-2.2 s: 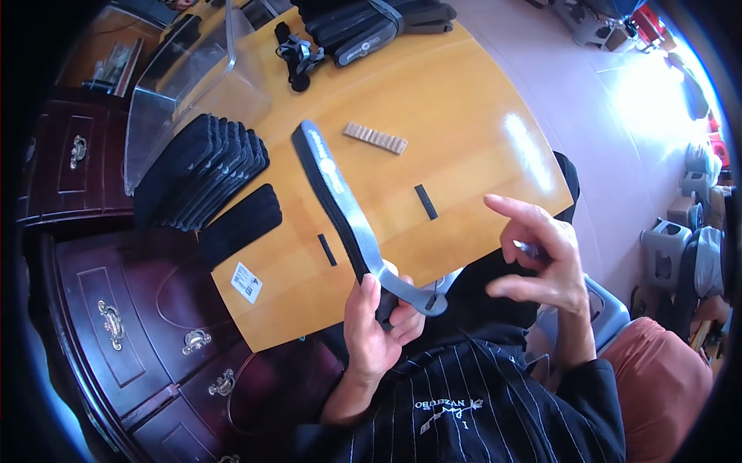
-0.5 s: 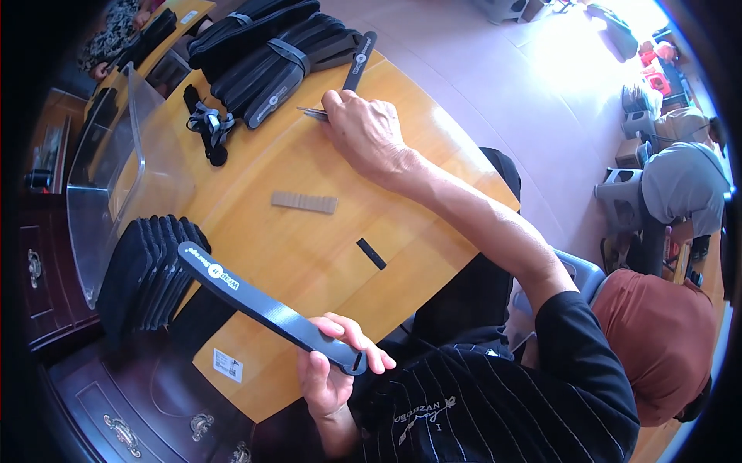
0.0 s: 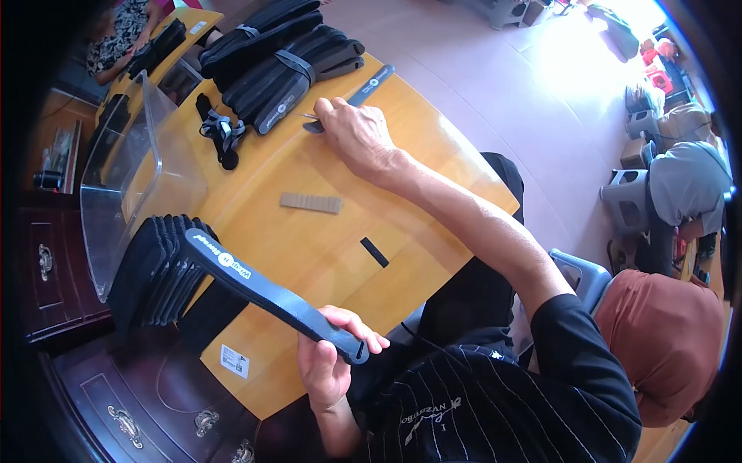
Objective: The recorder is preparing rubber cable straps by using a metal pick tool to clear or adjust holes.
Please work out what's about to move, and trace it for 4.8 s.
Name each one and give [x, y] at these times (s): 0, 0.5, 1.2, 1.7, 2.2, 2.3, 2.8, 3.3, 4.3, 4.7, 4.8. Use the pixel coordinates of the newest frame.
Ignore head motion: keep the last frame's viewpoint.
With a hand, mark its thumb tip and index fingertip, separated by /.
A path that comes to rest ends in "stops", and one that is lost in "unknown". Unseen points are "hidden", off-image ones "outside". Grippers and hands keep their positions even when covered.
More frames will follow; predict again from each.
metal pick tool with purple handle: [318, 118] [316, 127] [382, 322] [388, 315] [372, 317] [367, 318] [357, 321] [359, 318] [399, 315] [407, 304] [409, 304]
stack of gray cable straps: [276, 299] [283, 308] [291, 348] [304, 354] [315, 367] [324, 373] [343, 382] [353, 386] [309, 333] [323, 336] [321, 337]
gray cable strap with logo: [354, 100] [345, 110] [342, 142] stops
left hand: [320, 350]/[344, 316] [336, 345]/[349, 309] [324, 329]/[302, 307] [338, 319]/[308, 310] [341, 328]/[303, 326] [343, 331]/[306, 335] [351, 337]/[318, 346] [356, 333]/[325, 343] [375, 327]/[362, 295] [394, 319]/[380, 299] [388, 320]/[370, 298]
right hand: [329, 125]/[330, 119] [312, 149]/[321, 119] [381, 330]/[369, 313] [383, 324]/[372, 306] [379, 327]/[364, 309] [376, 327]/[361, 308] [374, 330]/[357, 308] [377, 323]/[359, 305] [418, 319]/[402, 303] [420, 306]/[407, 291] [419, 309]/[402, 293]

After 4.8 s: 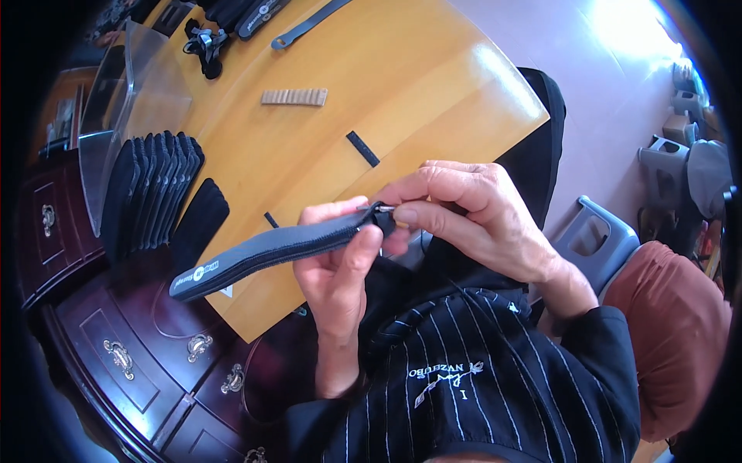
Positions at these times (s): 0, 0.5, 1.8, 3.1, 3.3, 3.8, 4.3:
metal pick tool with purple handle: [394, 208] [395, 225] [375, 230] [359, 221] [357, 206] [353, 201] [366, 215]
stack of gray cable straps: [284, 244] [265, 256] [318, 306] [314, 317] [331, 309] [320, 316] [280, 257]
left hand: [368, 228]/[350, 199] [348, 232]/[322, 203] [351, 226]/[313, 228] [336, 223]/[306, 222] [348, 207]/[331, 206] [353, 222]/[329, 222] [359, 219]/[319, 201]
right hand: [406, 216]/[386, 193] [391, 238]/[392, 220] [377, 243]/[371, 227] [366, 232]/[361, 216] [378, 222]/[361, 200] [373, 209]/[353, 186] [386, 225]/[365, 203]

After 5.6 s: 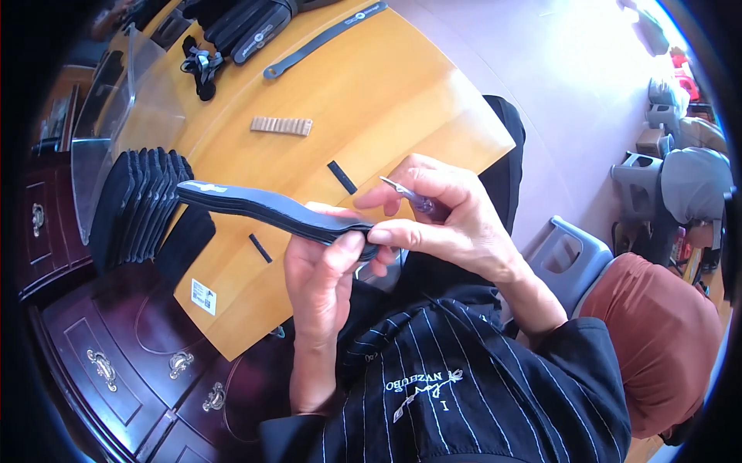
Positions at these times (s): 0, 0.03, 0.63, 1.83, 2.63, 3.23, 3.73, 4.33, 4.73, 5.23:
metal pick tool with purple handle: [415, 198] [423, 195] [411, 213] hidden [631, 174] [457, 221] [403, 229] [367, 222] [344, 234] [345, 232]
stack of gray cable straps: [278, 211] [281, 204] [267, 212] [234, 202] [209, 137] [212, 145] stops
gray cable strap with logo: hidden hidden hidden [561, 33] [500, 129] [313, 235] [278, 250] [250, 255] [245, 266] [249, 271]
gray cable strap with logo: hidden hidden hidden [561, 34] [500, 130] [313, 242] [277, 254] [250, 258] [245, 269] [249, 274]
left hand: [345, 231]/[347, 218] [353, 228]/[354, 215] [351, 244]/[353, 222] [261, 236]/[277, 214] [230, 169]/[221, 173] [368, 289]/[367, 210] [338, 245]/[326, 227] [302, 232]/[292, 216] [306, 239]/[292, 231] [310, 237]/[299, 231]
right hand: [385, 235]/[383, 205] [386, 233]/[382, 209] [378, 253]/[370, 217] [613, 56]/[600, 49] [604, 164]/[587, 151] [417, 254]/[408, 234] [387, 232]/[377, 213] [373, 224]/[362, 203] [348, 241]/[338, 224] [357, 238]/[343, 223]

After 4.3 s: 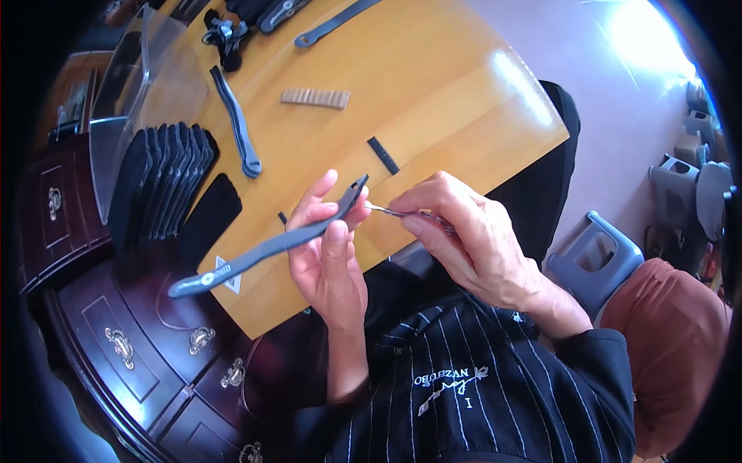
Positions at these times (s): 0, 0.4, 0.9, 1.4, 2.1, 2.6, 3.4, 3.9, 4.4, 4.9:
metal pick tool with purple handle: [408, 215] [381, 225] [382, 223] [388, 218] [396, 226] [439, 213] [491, 205] [549, 212] [528, 235] [661, 54]
gray cable strap with logo: [276, 244] [271, 255] [276, 260] [353, 308] [338, 336] [283, 166] [332, 122] [352, 149] [406, 125] [604, 23]
gray cable strap with logo: [276, 248] [271, 257] [273, 264] [353, 311] [343, 336] [278, 166] [325, 127] [345, 154] [392, 134] [389, 294]
left hand: [334, 222]/[324, 202] [339, 227]/[323, 218] [343, 225]/[331, 218] [364, 234]/[359, 231] [377, 265]/[371, 256] [360, 205]/[351, 201] [464, 218]/[461, 216] [411, 226]/[428, 230] [468, 271]/[465, 283] [401, 374]/[397, 372]
right hand: [414, 218]/[403, 193] [386, 233]/[374, 213] [395, 231]/[380, 213] [397, 228]/[390, 213] [407, 231]/[378, 206] [440, 223]/[435, 205] [496, 223]/[488, 192] [499, 276]/[496, 187] [477, 248]/[484, 238] [637, 29]/[636, 42]

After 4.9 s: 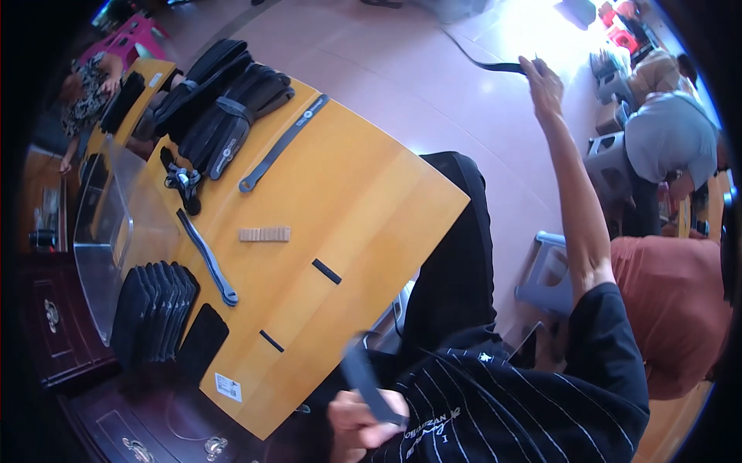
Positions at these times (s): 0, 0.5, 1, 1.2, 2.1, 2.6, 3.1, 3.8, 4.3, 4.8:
metal pick tool with purple handle: [538, 63] [325, 139] [277, 167] [281, 209] [377, 120] [410, 210] [384, 325] [394, 283] [339, 316] [335, 320]
stack of gray cable straps: [208, 258] [208, 258] [208, 258] [208, 258] [208, 258] [198, 262] [281, 340] [310, 357] [273, 343] [270, 349]
gray cable strap with logo: [483, 65] [417, 87] [315, 138] [310, 144] stops
gray cable strap with logo: [362, 373] [342, 365] [370, 354] [374, 347] [344, 169] [332, 174] stops
left hand: [389, 428]/[385, 427] [342, 421]/[334, 420] [335, 407]/[321, 399] [336, 396]/[319, 388] [272, 225]/[249, 228] [226, 276]/[224, 280] [276, 345]/[273, 310] [360, 331]/[331, 316] [303, 321]/[286, 307] [307, 325]/[285, 314]
right hand: [510, 54]/[515, 65] [322, 141]/[340, 137] [271, 172]/[289, 163] [273, 244]/[295, 222] [367, 135]/[371, 125] [386, 232]/[388, 212] [352, 354]/[350, 315] [366, 290]/[376, 316] [352, 321]/[342, 310] [344, 324]/[331, 312]

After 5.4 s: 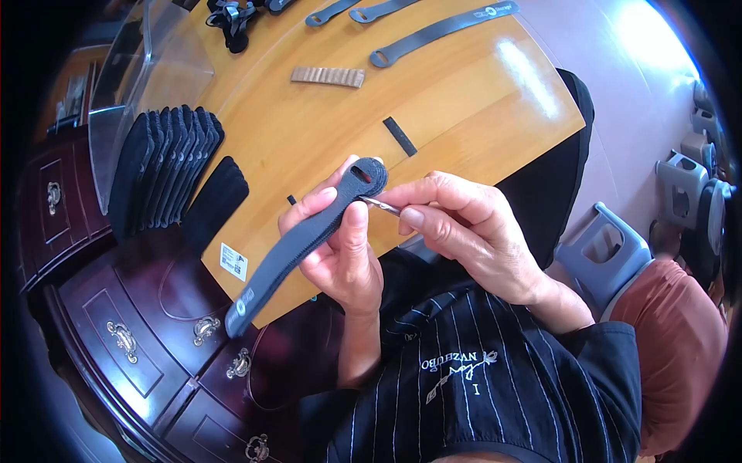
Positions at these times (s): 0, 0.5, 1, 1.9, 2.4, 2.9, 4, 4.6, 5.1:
metal pick tool with purple handle: [394, 210] [403, 206] [394, 207] [382, 190] [415, 191] [441, 225] [497, 260] [565, 214] hidden
stack of gray cable straps: [299, 241] [305, 250] [347, 275] [355, 276] [331, 272] [323, 218] [371, 203] [462, 175] [466, 275]
gray cable strap with logo: hidden hidden hidden hidden hidden hidden [373, 200] [456, 133] [625, 90]
left hand: [354, 203]/[321, 191] [366, 203]/[331, 191] [372, 207]/[338, 209] [373, 202]/[345, 204] [385, 221]/[359, 211] [431, 232]/[399, 198] [447, 295]/[432, 174] [484, 272]/[490, 196] [407, 336]/[426, 291]
right hand: [410, 220]/[391, 201] [418, 220]/[401, 195] [410, 224]/[391, 193] [409, 205]/[390, 182] [430, 198]/[414, 178] [468, 239]/[451, 211] [457, 301]/[431, 262] [523, 203]/[511, 189] unknown

